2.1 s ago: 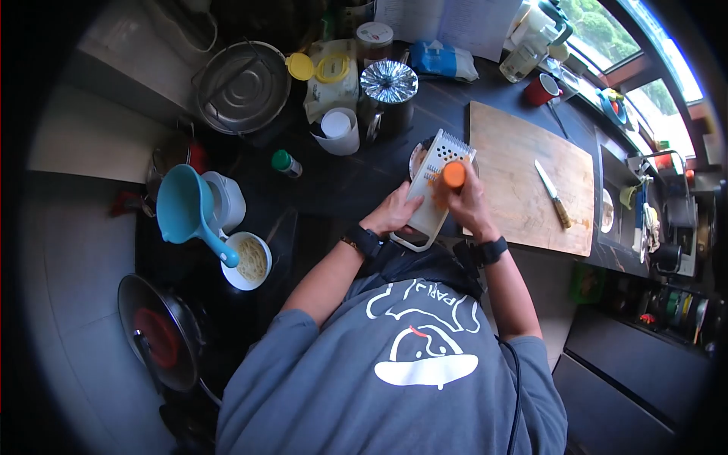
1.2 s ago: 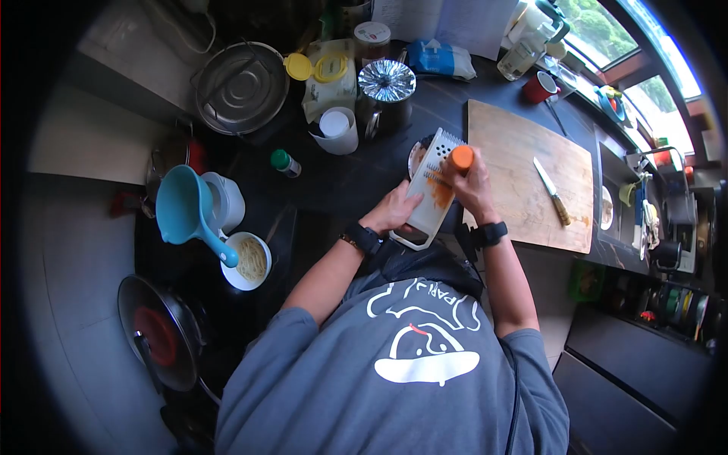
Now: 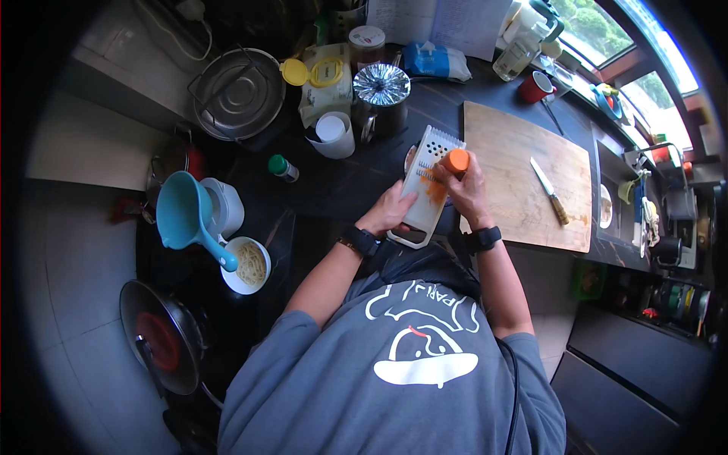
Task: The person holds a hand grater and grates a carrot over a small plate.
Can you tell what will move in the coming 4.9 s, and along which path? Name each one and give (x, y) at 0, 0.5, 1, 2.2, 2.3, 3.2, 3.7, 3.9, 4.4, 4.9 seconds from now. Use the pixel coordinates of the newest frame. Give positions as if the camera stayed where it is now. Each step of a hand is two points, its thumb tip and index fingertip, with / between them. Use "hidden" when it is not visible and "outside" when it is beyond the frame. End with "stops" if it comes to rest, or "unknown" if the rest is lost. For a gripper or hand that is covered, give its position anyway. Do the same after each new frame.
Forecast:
orange carrot piece: (455, 163) (458, 155) (466, 152) (447, 172) (446, 176) (459, 159) (447, 182) (459, 162) (450, 182) (457, 169)
right hand: (438, 165)/(453, 154) (444, 158)/(456, 147) (449, 159)/(459, 151) (435, 179)/(451, 162) (433, 184)/(448, 167) (445, 167)/(457, 153) (436, 189)/(448, 171) (447, 168)/(461, 153) (439, 187)/(452, 169) (444, 174)/(457, 159)

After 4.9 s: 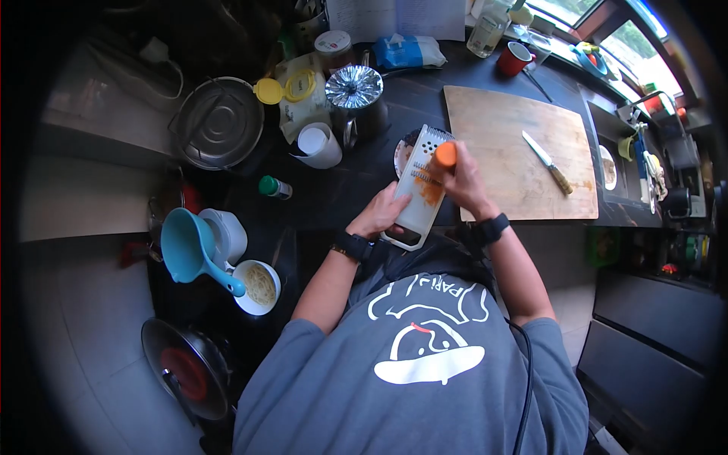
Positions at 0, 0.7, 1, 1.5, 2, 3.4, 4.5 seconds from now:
orange carrot piece: (445, 157) (435, 164) (431, 177) (435, 163) (432, 165) (438, 151) (432, 163)
right hand: (433, 164)/(443, 147) (423, 175)/(434, 156) (421, 184)/(432, 164) (424, 175)/(433, 153) (423, 175)/(433, 152) (431, 159)/(439, 137) (421, 173)/(432, 153)

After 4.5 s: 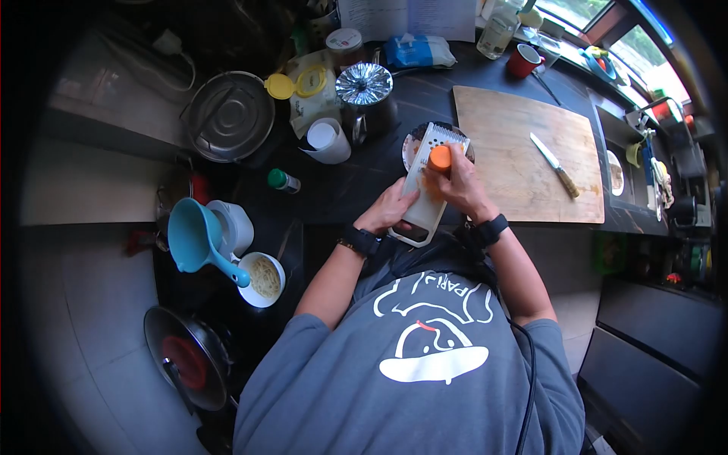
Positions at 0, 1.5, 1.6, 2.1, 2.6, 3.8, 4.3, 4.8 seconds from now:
orange carrot piece: (439, 160) (442, 158) (450, 150) (435, 164) (433, 160) (441, 147) (430, 165) (424, 172)

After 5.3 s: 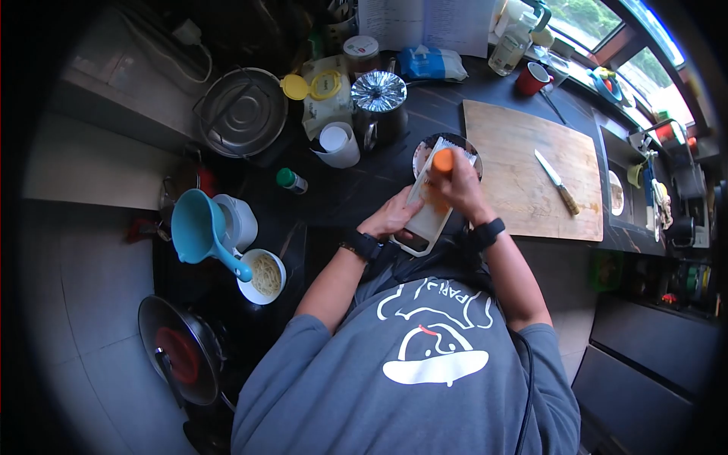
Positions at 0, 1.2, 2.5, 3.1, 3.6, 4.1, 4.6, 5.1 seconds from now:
white hand grater: (431, 197) (434, 196) (445, 182) stops
orange carrot piece: (442, 164) (454, 157) (455, 164) (459, 144) (463, 160) (464, 143) (462, 151) (463, 157)
left hand: (425, 200)/(424, 195) (426, 202)/(425, 192) (446, 193)/(439, 196) stops
right hand: (432, 171)/(443, 155) (439, 164)/(453, 146) (446, 171)/(455, 150) (449, 153)/(459, 139) (454, 168)/(463, 151) (453, 150)/(463, 137) (453, 163)/(461, 146) (453, 168)/(460, 151)

